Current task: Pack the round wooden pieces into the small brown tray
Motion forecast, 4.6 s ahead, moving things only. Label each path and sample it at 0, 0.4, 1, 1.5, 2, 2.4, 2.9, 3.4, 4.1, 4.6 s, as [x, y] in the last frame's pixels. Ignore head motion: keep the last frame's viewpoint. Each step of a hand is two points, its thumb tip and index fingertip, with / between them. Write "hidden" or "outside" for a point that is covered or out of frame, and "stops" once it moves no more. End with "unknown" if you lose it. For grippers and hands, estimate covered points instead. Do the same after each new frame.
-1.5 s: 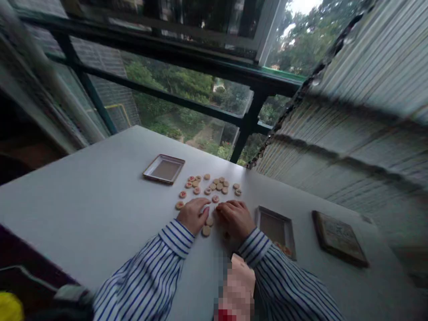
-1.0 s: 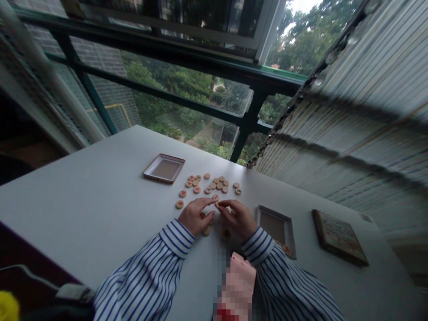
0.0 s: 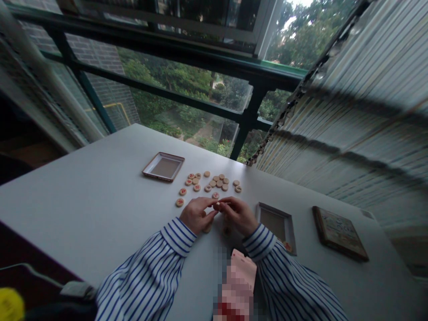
round wooden piece with red character: hidden hidden hidden hidden [202, 215] [202, 214] [203, 212] [204, 207] [206, 200] [207, 202]
left hand: [216, 211]/[218, 202] [217, 210]/[219, 202] [215, 206]/[215, 199] [212, 205]/[213, 197] [202, 205]/[206, 199] [204, 214]/[207, 206] [202, 217]/[207, 209] [204, 211]/[206, 202] [206, 203]/[208, 198] [206, 201]/[208, 198]

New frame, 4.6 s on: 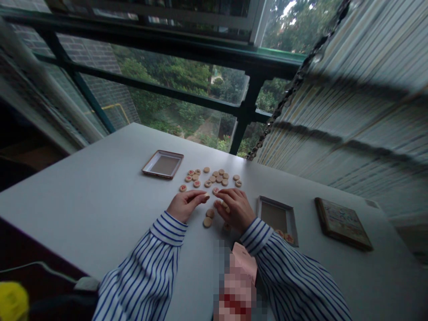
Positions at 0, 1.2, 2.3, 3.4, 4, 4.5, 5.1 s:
round wooden piece with red character: [207, 197] [212, 200] [217, 202] [248, 210] [266, 207] [264, 211] [264, 213]
left hand: [205, 197]/[207, 193] [211, 202]/[213, 196] [216, 206]/[216, 196] [245, 214]/[244, 202] [263, 213]/[261, 201] [261, 217]/[261, 208] [261, 219]/[260, 209]
right hand: [217, 204]/[215, 195] [214, 207]/[213, 197] [239, 194]/[233, 188] [273, 212]/[263, 204] [274, 213]/[267, 205] [270, 217]/[263, 207] [268, 217]/[263, 212]

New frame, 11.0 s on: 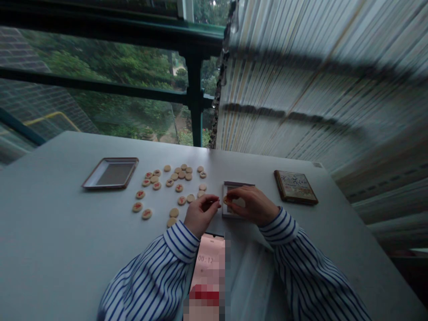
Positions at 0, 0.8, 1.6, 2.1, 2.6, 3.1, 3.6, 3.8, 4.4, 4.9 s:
round wooden piece with red character: [227, 201] [227, 207] [227, 209] [227, 209] [226, 209] hidden hidden hidden hidden [227, 210]
left hand: [220, 203]/[219, 200] [221, 212]/[226, 206] stops
right hand: [229, 204]/[226, 199] [227, 207]/[229, 205] [226, 210]/[228, 206] [228, 205]/[226, 205] [228, 207]/[227, 209] [229, 209]/[227, 211] [229, 209]/[227, 211] [229, 209]/[228, 212] [228, 209]/[227, 210] [238, 200]/[235, 201]

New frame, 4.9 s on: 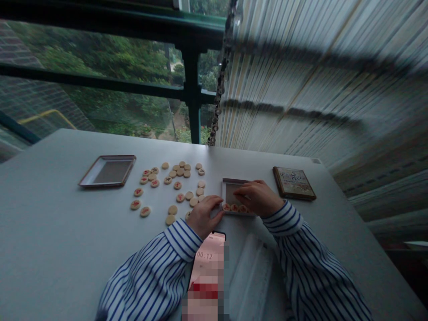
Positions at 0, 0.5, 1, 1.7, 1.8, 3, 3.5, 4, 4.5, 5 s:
round wooden piece with dark character: [170, 219] [170, 219] [170, 219] [170, 219] [170, 219] [167, 218] [162, 209] [163, 213] [164, 213] [168, 220]
left hand: [222, 211]/[224, 201] [206, 195]/[206, 190] [176, 184]/[175, 179] [166, 207]/[165, 199] [168, 210]/[168, 201] [170, 218]/[168, 207] [163, 211]/[162, 206] [161, 211]/[163, 207] [165, 214]/[165, 207] [169, 218]/[169, 209]
right hand: [237, 197]/[234, 198] [250, 185]/[245, 185] [254, 181]/[247, 179] [229, 197]/[223, 193] [225, 199]/[219, 195] [192, 209]/[187, 207] [190, 211]/[186, 207] [190, 213]/[184, 209] [188, 214]/[183, 211] [176, 225]/[171, 217]

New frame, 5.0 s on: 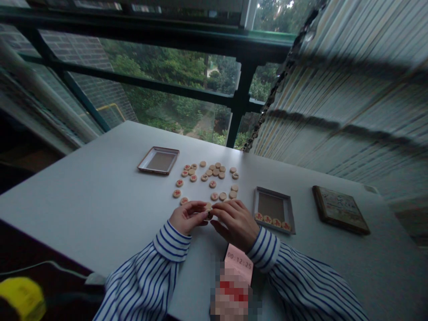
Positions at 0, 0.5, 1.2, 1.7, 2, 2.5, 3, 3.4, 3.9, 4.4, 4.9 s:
left hand: [209, 213]/[206, 205] [202, 204]/[201, 201] [193, 203]/[197, 198] [193, 203]/[196, 197] [192, 204]/[197, 198] [198, 207]/[201, 198] [204, 208]/[204, 199] [204, 208]/[205, 200] [204, 206]/[204, 199] stops
right hand: [215, 222]/[210, 213] [215, 220]/[211, 216] [214, 217]/[213, 213] [207, 209]/[206, 208] [205, 209]/[205, 209] [208, 201]/[206, 200] [208, 198]/[205, 204] [211, 197]/[209, 201] [221, 188]/[218, 192] [233, 192]/[231, 189] [225, 199]/[225, 197]

